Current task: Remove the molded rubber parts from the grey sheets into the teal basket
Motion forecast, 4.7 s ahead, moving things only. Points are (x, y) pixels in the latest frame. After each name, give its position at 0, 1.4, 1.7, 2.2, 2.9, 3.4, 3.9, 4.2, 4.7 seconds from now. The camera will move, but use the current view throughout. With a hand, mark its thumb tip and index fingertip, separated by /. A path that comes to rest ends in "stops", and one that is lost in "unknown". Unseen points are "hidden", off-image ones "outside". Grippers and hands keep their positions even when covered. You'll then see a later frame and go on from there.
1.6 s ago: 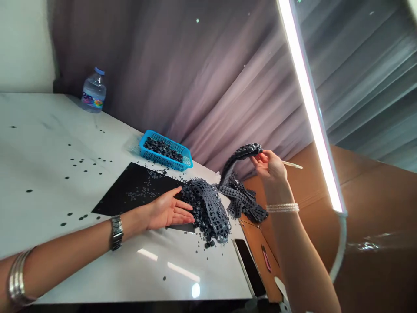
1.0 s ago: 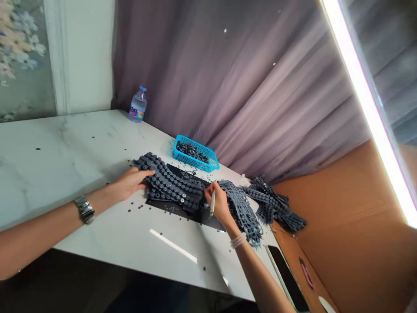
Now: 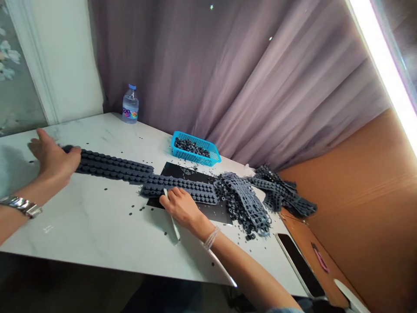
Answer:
white pen-like tool: (173, 219) (236, 215) (236, 221) (237, 219) (233, 230) (230, 231) (230, 231) (234, 224) (233, 232)
grey molded rubber sheet: (180, 190) (173, 194) stops
long grey molded rubber sheet: (108, 165) (127, 171) stops
left hand: (88, 144)/(52, 129) (202, 217)/(207, 209) (210, 215)/(216, 201) (209, 224)/(214, 206) stops
right hand: (167, 201)/(166, 203) (222, 201)/(216, 192) (220, 207)/(213, 195) (223, 205)/(219, 194) (219, 213)/(212, 203) (218, 212)/(211, 204) (216, 214)/(210, 205) (224, 206)/(219, 198) (218, 213)/(212, 206)

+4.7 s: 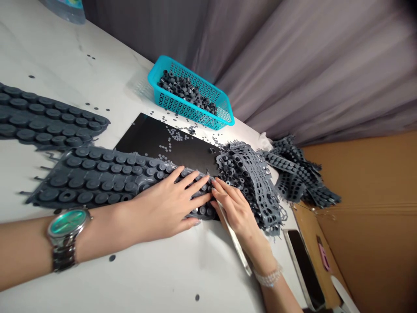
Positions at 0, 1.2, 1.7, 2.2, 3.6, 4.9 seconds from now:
white pen-like tool: (235, 239) (240, 252) (228, 249) (233, 243) (230, 233) (230, 258)
left hand: (201, 218)/(211, 193) (201, 218)/(209, 195) (202, 218)/(210, 193) (203, 223)/(209, 195) (202, 221)/(207, 196) (202, 222)/(203, 198)
right hand: (215, 202)/(208, 193) (217, 210)/(210, 203) (218, 209)/(209, 197) (226, 205)/(218, 194) (227, 202)/(220, 188) (210, 211)/(203, 204)

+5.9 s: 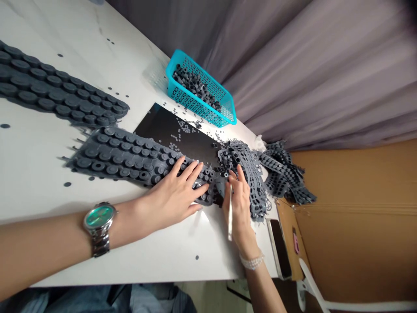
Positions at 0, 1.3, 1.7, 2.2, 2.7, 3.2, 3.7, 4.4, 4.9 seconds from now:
white pen-like tool: (230, 215) (234, 216) (221, 217) (233, 199) (221, 229) (244, 210) (219, 213) (242, 207) (216, 215)
left hand: (201, 204)/(208, 183) (198, 206)/(203, 180) (198, 206)/(199, 183) (199, 207)/(202, 181) (197, 206)/(198, 179) (199, 207)/(201, 179) (194, 207)/(195, 179) stops
right hand: (226, 187)/(222, 178) (221, 187)/(217, 180) (206, 185)/(200, 179) (222, 176)/(220, 167) (206, 193)/(198, 186) (231, 184)/(230, 175) (202, 182)/(197, 176) (226, 177)/(222, 167) (202, 183)/(196, 176)

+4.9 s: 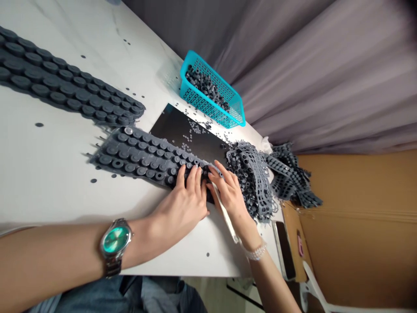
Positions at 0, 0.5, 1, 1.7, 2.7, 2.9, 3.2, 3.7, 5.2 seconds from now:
white pen-like tool: (226, 216) (225, 217) (222, 215) (231, 226) (237, 212) (227, 213) (222, 211) (235, 211) (223, 222)
left hand: (204, 205)/(204, 179) (204, 204)/(204, 179) (205, 205)/(205, 178) (201, 201)/(203, 177) (204, 207)/(206, 177) (203, 206)/(202, 179) (205, 209)/(202, 180) (201, 208)/(205, 179) (202, 210)/(199, 188)
right hand: (211, 184)/(206, 177) (210, 185)/(204, 177) (212, 182)/(204, 174) (211, 191)/(204, 184) (221, 182)/(216, 175) (208, 182)/(203, 176) (206, 181)/(200, 175) (216, 180)/(211, 173) (202, 188)/(194, 182)

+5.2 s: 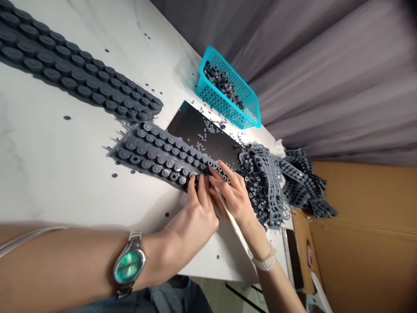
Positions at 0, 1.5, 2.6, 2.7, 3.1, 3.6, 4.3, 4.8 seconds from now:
white pen-like tool: (235, 226) (251, 202) (224, 209) (228, 197) (232, 210) (221, 204) (236, 220) (225, 220)
right hand: (214, 189)/(206, 182) (238, 175)/(236, 166) (211, 173)/(202, 168) (223, 165)/(217, 159) (211, 178)/(204, 171) (203, 173)/(195, 168) (212, 189)/(204, 180) (208, 182)/(198, 177)

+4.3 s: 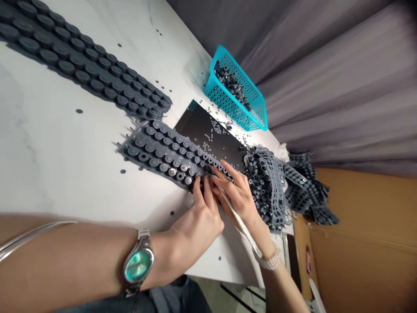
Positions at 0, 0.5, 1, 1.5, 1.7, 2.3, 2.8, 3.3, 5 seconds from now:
white pen-like tool: (240, 223) (230, 222) (242, 225) (231, 224) (251, 204) (240, 220) (230, 219) (244, 205) (246, 225)
grey molded rubber sheet: (187, 162) (187, 162) (187, 162) (187, 162) (187, 162) (187, 162) (187, 162) (187, 162) (202, 165)
left hand: (216, 212)/(215, 191) (216, 213)/(215, 190) (216, 213)/(216, 191) (216, 212)/(216, 190) (215, 212)/(218, 189) (216, 215)/(215, 192) (212, 213)/(212, 194) (216, 213)/(215, 190) (181, 133)/(187, 132)
right hand: (217, 190)/(209, 181) (213, 183)/(203, 177) (219, 188)/(212, 181) (213, 185)/(204, 179) (239, 173)/(237, 162) (213, 184)/(205, 177) (207, 182)/(199, 175) (220, 172)/(214, 164) (230, 194)/(227, 182)

